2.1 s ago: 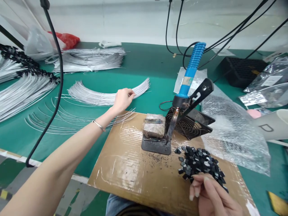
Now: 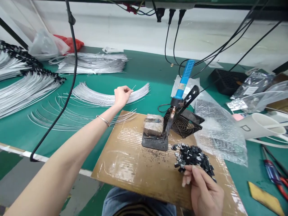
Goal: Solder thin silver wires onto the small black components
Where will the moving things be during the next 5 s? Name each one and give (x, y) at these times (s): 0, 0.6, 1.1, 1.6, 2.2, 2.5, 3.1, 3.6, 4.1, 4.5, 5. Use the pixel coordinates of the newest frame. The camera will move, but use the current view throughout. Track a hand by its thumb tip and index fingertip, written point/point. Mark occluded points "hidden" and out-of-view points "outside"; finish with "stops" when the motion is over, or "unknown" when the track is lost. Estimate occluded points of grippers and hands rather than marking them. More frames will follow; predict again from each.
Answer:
pair of thin silver wires: (102, 103) (106, 106) (109, 100) (97, 125) (105, 148) (105, 147) (105, 147) (111, 146) (117, 140) (116, 141) (116, 143)
short thin metal wire: hidden hidden hidden hidden (172, 183) (172, 182) (174, 183) (178, 171) (177, 175) (176, 174) (176, 173)
left hand: (134, 89)/(132, 86) (140, 97)/(138, 94) (137, 89)/(135, 88) (136, 136)/(133, 140) (141, 169)/(137, 179) (143, 171)/(137, 183) (144, 170)/(142, 178) (153, 162)/(147, 172) (156, 159)/(151, 169) stops
right hand: (192, 170)/(187, 167) (192, 170)/(186, 168) (191, 169)/(186, 168) (185, 171)/(179, 170) (151, 175)/(152, 177) (150, 174)/(151, 177) (154, 172)/(155, 180) (177, 164)/(163, 162) (161, 163)/(157, 161) (161, 161)/(158, 165) (161, 162)/(157, 161)

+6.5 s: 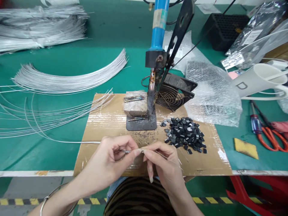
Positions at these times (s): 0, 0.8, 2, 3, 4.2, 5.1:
pair of thin silver wires: (74, 142) (71, 148) (69, 156) (70, 147) (69, 158) (68, 158)
short thin metal wire: (164, 156) (164, 156) (164, 157) (166, 154) (166, 157) (172, 158)
left hand: (142, 150)/(136, 161) (140, 148)/(139, 155) (140, 147)/(139, 154) (142, 150)/(139, 158) (141, 149)/(141, 156) (142, 151)/(140, 160)
right hand: (146, 151)/(143, 154) (148, 145)/(144, 150) (147, 148)/(143, 150) (149, 150)/(147, 155) (150, 149)/(147, 153) (156, 147)/(150, 151)

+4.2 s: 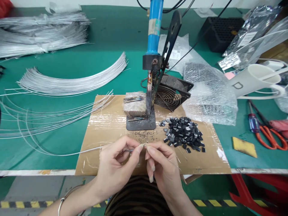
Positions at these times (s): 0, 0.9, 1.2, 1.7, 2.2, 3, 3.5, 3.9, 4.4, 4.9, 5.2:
pair of thin silver wires: (72, 154) (71, 155) (66, 147) (36, 133) (40, 127) hidden hidden hidden hidden hidden hidden
pair of thin silver wires: hidden hidden hidden hidden hidden (67, 92) (43, 120) (70, 150) (70, 154) (59, 153) (72, 140)
short thin metal wire: (164, 154) (170, 155) hidden hidden hidden hidden hidden (162, 156) (162, 161) (159, 164) (161, 163)
left hand: (140, 147)/(140, 154) (141, 149)/(139, 158) (130, 155)/(137, 156) (108, 107)/(110, 110) (104, 93)/(104, 94) (97, 73)/(97, 75) (75, 124)/(73, 128) (85, 149)/(85, 158) (89, 154)/(87, 164) (115, 148)/(118, 146) (132, 155)/(131, 161)
right hand: (149, 147)/(146, 150) (155, 145)/(149, 149) (195, 137)/(174, 137) (198, 140)/(180, 138) (200, 141)/(179, 140) (199, 142)/(180, 141) (177, 144)/(169, 145) (142, 151)/(143, 155) (138, 159)/(140, 162) (137, 154)/(136, 161) (156, 145)/(142, 151)

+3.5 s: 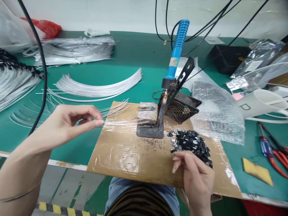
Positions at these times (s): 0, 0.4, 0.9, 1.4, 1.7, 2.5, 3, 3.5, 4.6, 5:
pair of thin silver wires: (83, 116) (98, 142) (97, 146) (91, 143) (100, 135) (99, 133) (101, 133) (101, 133) (102, 125) (103, 125)
short thin metal wire: hidden (172, 162) (171, 165) (169, 168) (170, 168) (172, 166) (172, 163) stops
left hand: (103, 123)/(100, 125) (107, 145)/(106, 152) (108, 150)/(105, 158) (132, 147)/(132, 147) (144, 157)/(142, 163) (148, 152)/(145, 158) (148, 152)/(146, 158) (151, 155)/(149, 160) (146, 153)/(147, 159) (149, 152)/(149, 158)
right hand: (185, 154)/(177, 154) (153, 154)/(153, 158) (150, 161)/(152, 163) (148, 157)/(147, 163) (166, 151)/(152, 155) (153, 154)/(152, 160) (156, 153)/(150, 153) (157, 155)/(153, 157) (158, 153)/(154, 155) (158, 152)/(153, 153)

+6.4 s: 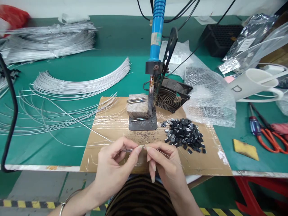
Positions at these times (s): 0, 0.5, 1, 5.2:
pair of thin silver wires: (81, 124) (82, 125) (66, 147) hidden
short thin metal wire: (164, 154) (163, 156) (185, 147) hidden
left hand: (138, 148)/(138, 155) (138, 148)/(139, 153) (126, 146)/(132, 145) (107, 81)/(105, 78)
right hand: (149, 148)/(145, 152) (148, 148)/(144, 151) (190, 139)/(175, 137) unknown

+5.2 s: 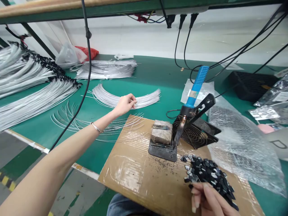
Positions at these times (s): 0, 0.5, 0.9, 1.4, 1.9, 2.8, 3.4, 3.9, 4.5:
pair of thin silver wires: hidden hidden (117, 105) (109, 112) (111, 149) (108, 157) (113, 145) (120, 144) (121, 145)
short thin metal wire: hidden hidden hidden hidden (187, 196) (182, 194) (190, 192) (183, 190) (183, 187)
left hand: (139, 103)/(138, 99) (150, 104)/(148, 100) (146, 98)/(144, 96) (138, 110)/(135, 114) (134, 170)/(136, 177) (150, 186)/(159, 179) (156, 167)/(153, 174) (160, 167)/(156, 173) (160, 168)/(156, 175)

